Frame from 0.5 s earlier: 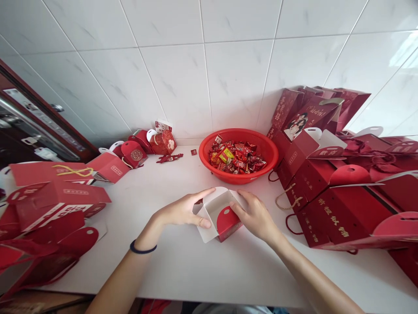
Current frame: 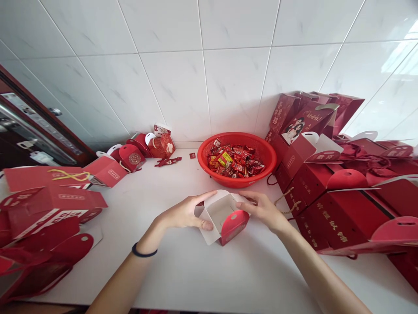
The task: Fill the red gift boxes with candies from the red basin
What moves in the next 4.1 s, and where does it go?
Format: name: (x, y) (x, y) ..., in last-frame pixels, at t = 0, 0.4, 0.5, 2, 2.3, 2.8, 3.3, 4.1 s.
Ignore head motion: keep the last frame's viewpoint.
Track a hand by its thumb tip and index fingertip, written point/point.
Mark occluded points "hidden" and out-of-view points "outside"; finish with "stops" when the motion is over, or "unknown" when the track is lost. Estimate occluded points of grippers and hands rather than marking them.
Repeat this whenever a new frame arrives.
small red gift box with round emblem: (225, 217) (231, 206) stops
handful of red wrapped candies: hidden hidden hidden (235, 148) (253, 139) (263, 139) (263, 139) (268, 144)
left hand: (214, 228)/(221, 191) (218, 212)/(223, 183) (218, 211)/(223, 183) (238, 146)/(236, 148) (251, 135)/(251, 138) (239, 154)/(240, 152) (238, 147)/(240, 150) (243, 160)/(246, 157)

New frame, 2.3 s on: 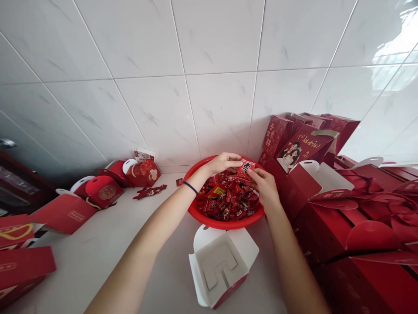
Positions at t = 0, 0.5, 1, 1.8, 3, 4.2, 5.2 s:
handful of red wrapped candies: (246, 167) (258, 167) (259, 168) (264, 173) (257, 171) (260, 171) (255, 172)
left hand: (245, 164)/(245, 165) (233, 180)/(235, 176) (231, 171)/(234, 174) (237, 189)/(241, 184) (246, 167)/(251, 161) (239, 202)/(235, 205) (232, 187)/(239, 186)
right hand: (246, 168)/(249, 171) (257, 166)/(261, 170) (258, 168)/(261, 170) (261, 171)/(262, 170) (257, 167)/(258, 165) (259, 168)/(260, 167) (255, 167)/(256, 165)

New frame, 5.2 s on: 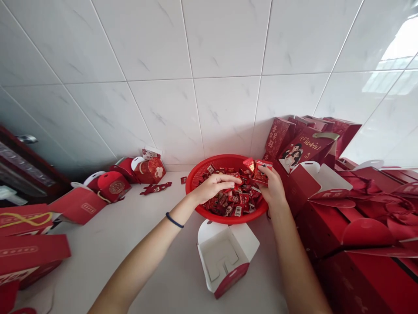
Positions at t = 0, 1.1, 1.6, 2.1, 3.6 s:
small red gift box with round emblem: (225, 256) (225, 256) (225, 256) (225, 261) (230, 270)
handful of red wrapped candies: (257, 171) (231, 234) (219, 274) (219, 274) hidden
left hand: (235, 185)/(241, 185) (208, 244)/(214, 243) (201, 249)/(209, 242) (196, 280)/(200, 271) (222, 279)/(216, 268)
right hand: (257, 167)/(259, 164) (229, 236)/(235, 247) (224, 240)/(213, 232) (245, 270)/(252, 259) (231, 295)/(244, 252)

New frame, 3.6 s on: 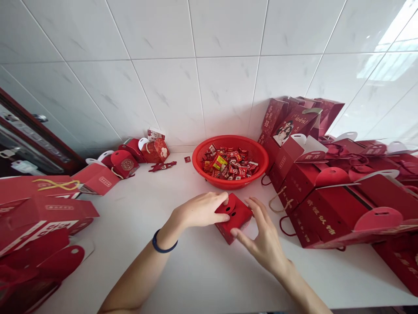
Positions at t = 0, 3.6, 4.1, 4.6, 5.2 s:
pinkish-red gift box with white interior: (97, 178) (122, 174) (203, 206) (204, 216) (218, 213)
left hand: (227, 217)/(222, 211) (112, 168)/(107, 168) (205, 211)/(203, 224) (216, 228)/(221, 239) (200, 239)/(217, 194)
right hand: (234, 226)/(243, 200) (281, 248)/(278, 248) (239, 223)/(235, 218) (220, 212)/(215, 203) (230, 216)/(229, 190)

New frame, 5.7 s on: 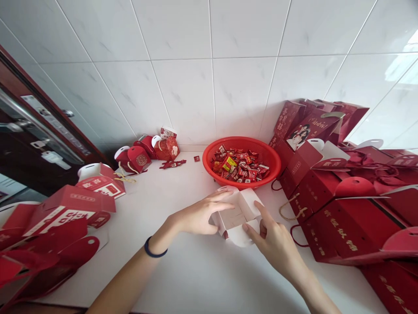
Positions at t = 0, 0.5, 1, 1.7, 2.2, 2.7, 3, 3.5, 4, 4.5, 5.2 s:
handful of red wrapped candies: hidden hidden hidden hidden (245, 152) (262, 152) (254, 154) (264, 153) (260, 152) stops
left hand: (217, 228)/(238, 208) (227, 177)/(230, 173) (240, 188)/(242, 173) (247, 157)/(244, 158) (253, 162)/(246, 162) (248, 156)/(242, 163) (246, 157)/(250, 153) (252, 176)/(253, 174) (245, 147)/(249, 148) (248, 145)/(251, 146) (246, 160)/(250, 158)
right hand: (248, 223)/(253, 204) (261, 159)/(258, 166) (256, 148)/(255, 152) (256, 145)/(254, 148) (246, 155)/(245, 153) (259, 144)/(258, 150) (251, 149)/(252, 154) (264, 142)/(263, 148) (262, 143)/(261, 147) (258, 147)/(256, 145) (257, 148)/(259, 148)

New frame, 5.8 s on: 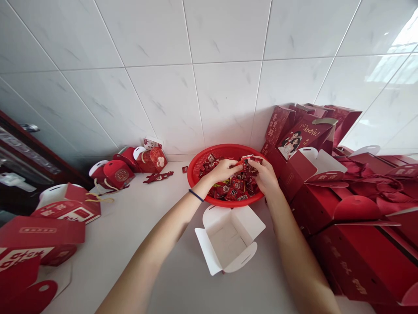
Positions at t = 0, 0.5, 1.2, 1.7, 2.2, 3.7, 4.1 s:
handful of red wrapped candies: (251, 163) (258, 162) (255, 164) (226, 217) (232, 209) (225, 250) (226, 255)
left hand: (248, 165)/(234, 171) (228, 198)/(232, 189) (237, 169)/(231, 163) (212, 183)/(215, 176) (212, 184)/(214, 178) (221, 196)/(223, 193) (222, 203)/(224, 198)
right hand: (247, 159)/(251, 158) (252, 156)/(256, 157) (249, 159)/(249, 156) (224, 224)/(223, 227) (226, 220)/(222, 220) (235, 221)/(230, 219) (231, 245)/(226, 265)

